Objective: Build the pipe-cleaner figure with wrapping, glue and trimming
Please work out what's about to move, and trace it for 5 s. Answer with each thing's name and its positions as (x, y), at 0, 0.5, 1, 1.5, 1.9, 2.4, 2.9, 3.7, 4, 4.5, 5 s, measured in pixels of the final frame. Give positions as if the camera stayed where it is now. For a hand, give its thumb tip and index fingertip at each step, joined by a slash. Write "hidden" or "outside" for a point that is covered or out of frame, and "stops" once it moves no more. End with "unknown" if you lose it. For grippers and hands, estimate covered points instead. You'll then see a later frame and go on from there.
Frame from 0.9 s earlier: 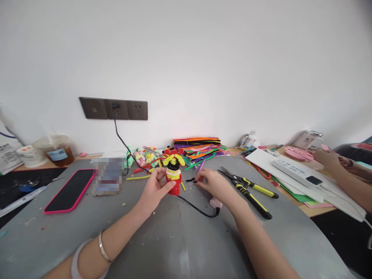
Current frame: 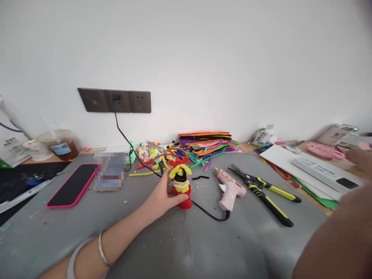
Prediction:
red and yellow pipe-cleaner figure: (182, 186) (183, 187) (180, 183) (181, 183) (181, 184) (182, 183) (182, 183) (189, 204) stops
short black pipe-cleaner piece: (212, 165) (214, 156) (188, 167) (188, 168) (189, 167) (189, 169) (194, 161) (198, 163) (187, 183) (190, 189) (194, 200)
left hand: (189, 195)/(178, 168) (189, 197)/(169, 161) (190, 196)/(176, 164) (190, 197)/(177, 166) (190, 198)/(176, 165) (190, 197)/(178, 166) (189, 195)/(170, 164) (182, 192)/(180, 188) (187, 185)/(183, 187) (186, 189)/(182, 194) (189, 202)/(185, 209)

